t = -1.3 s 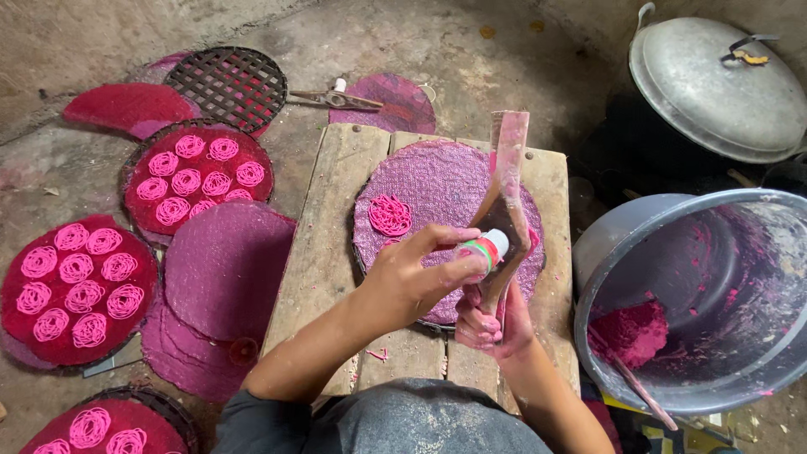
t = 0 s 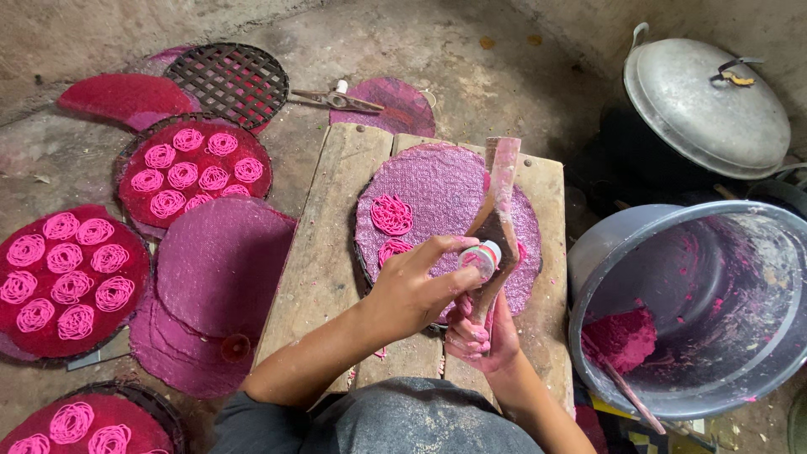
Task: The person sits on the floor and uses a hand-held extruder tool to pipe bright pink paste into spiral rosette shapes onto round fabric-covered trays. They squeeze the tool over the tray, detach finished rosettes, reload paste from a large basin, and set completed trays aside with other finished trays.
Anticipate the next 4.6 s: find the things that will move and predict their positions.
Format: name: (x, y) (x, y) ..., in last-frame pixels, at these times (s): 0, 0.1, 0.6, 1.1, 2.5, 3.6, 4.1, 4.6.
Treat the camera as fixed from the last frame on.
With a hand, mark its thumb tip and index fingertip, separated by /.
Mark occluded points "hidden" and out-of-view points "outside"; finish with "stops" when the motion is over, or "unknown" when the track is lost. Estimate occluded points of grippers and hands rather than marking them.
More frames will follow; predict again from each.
wooden hand-press extruder: (496, 246) (496, 246) (464, 247) (400, 404) (271, 276) (501, 367) (432, 348) (470, 269)
left hand: (462, 289)/(481, 271) (459, 287)/(477, 270) (443, 311)/(438, 258) (405, 380)/(416, 361) (286, 303)/(290, 295) (458, 397)/(473, 392) (462, 385)/(466, 369) (455, 315)/(445, 248)
right hand: (500, 279)/(471, 313) (500, 279)/(471, 311) (494, 310)/(471, 309) (458, 399)/(469, 366) (373, 229)/(379, 191) (615, 385)/(608, 306) (452, 383)/(455, 332) (489, 327)/(485, 295)

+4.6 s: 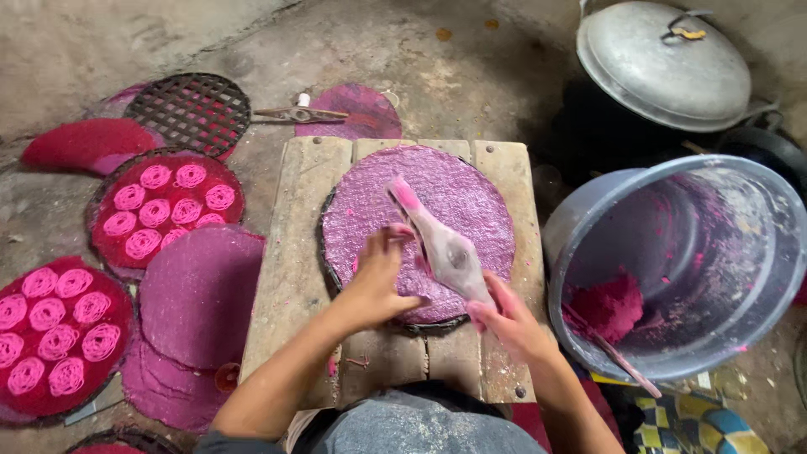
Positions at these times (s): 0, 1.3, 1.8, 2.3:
left hand: (433, 302)/(413, 237) (310, 310)/(293, 286) (297, 299)/(280, 281) (316, 329)/(305, 309)

